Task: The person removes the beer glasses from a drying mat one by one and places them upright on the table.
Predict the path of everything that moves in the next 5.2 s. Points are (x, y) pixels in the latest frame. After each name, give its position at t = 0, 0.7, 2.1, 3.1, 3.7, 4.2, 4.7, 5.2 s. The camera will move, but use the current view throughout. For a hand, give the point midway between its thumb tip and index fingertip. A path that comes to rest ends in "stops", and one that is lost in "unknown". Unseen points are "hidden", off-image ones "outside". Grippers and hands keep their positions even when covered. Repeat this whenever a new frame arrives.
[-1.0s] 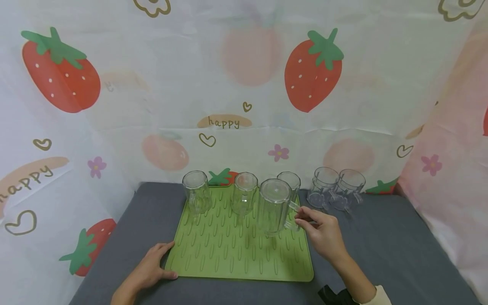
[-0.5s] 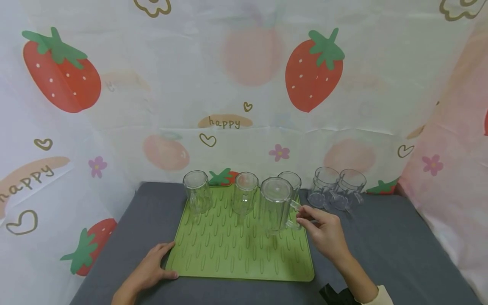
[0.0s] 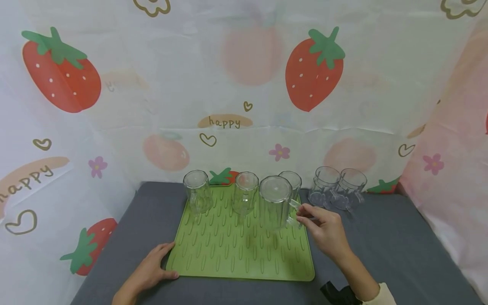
clear glass beer mug: (274, 202) (273, 200) (265, 207) (265, 208) (263, 209) (260, 211) (258, 214) (257, 216)
right hand: (290, 210) (290, 211) (284, 213) (286, 215) (285, 217) (283, 218) (279, 220) (278, 220)

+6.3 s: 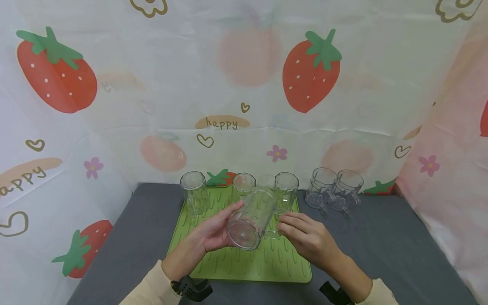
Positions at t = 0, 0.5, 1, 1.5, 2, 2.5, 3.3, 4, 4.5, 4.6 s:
clear glass beer mug: (252, 219) (251, 218) (250, 216) (248, 214) (248, 215) (248, 219) (249, 226) stops
left hand: (245, 204) (244, 202) (241, 202) (241, 204) (241, 206) (240, 208) (242, 215) (243, 218) stops
right hand: (273, 224) (272, 225) (270, 224) (268, 227) (269, 220) (272, 212) (279, 208) (277, 211) (276, 216) (276, 216)

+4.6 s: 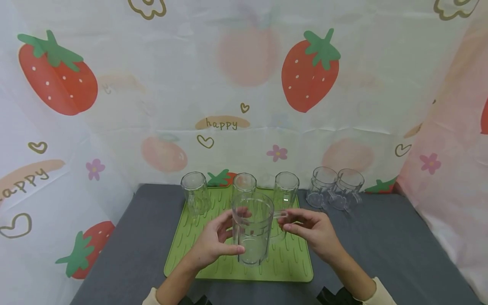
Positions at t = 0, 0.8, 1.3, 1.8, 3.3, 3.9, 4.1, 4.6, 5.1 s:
clear glass beer mug: (252, 229) (253, 228) (256, 227) (270, 212) (330, 165) (362, 158) (374, 155) (389, 157) (395, 163)
left hand: (244, 220) (243, 219) (246, 218) (238, 219) (193, 222) (182, 227) (180, 229) (181, 237) (182, 243)
right hand: (277, 216) (276, 216) (281, 214) (295, 202) (347, 174) (375, 168) (384, 167) (398, 167) (400, 174)

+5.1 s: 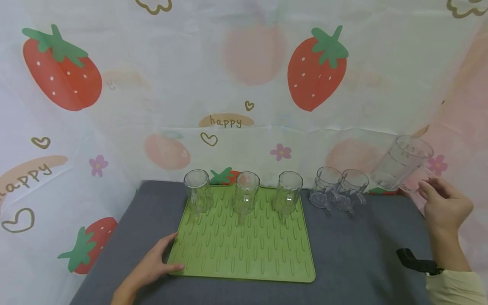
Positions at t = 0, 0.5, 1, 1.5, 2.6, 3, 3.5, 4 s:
clear glass beer mug: (402, 164) (404, 175) (395, 187) (381, 191) (375, 193) stops
right hand: (407, 175) (408, 187) (399, 196) (382, 199) (375, 203) (377, 203) (377, 203) (353, 205)

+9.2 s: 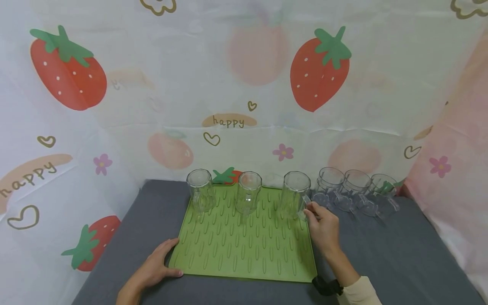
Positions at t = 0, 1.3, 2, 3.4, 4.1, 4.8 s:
clear glass beer mug: (294, 196) (288, 193) (278, 196) (263, 212) stops
right hand: (298, 203) (296, 204) (289, 209) (279, 220) stops

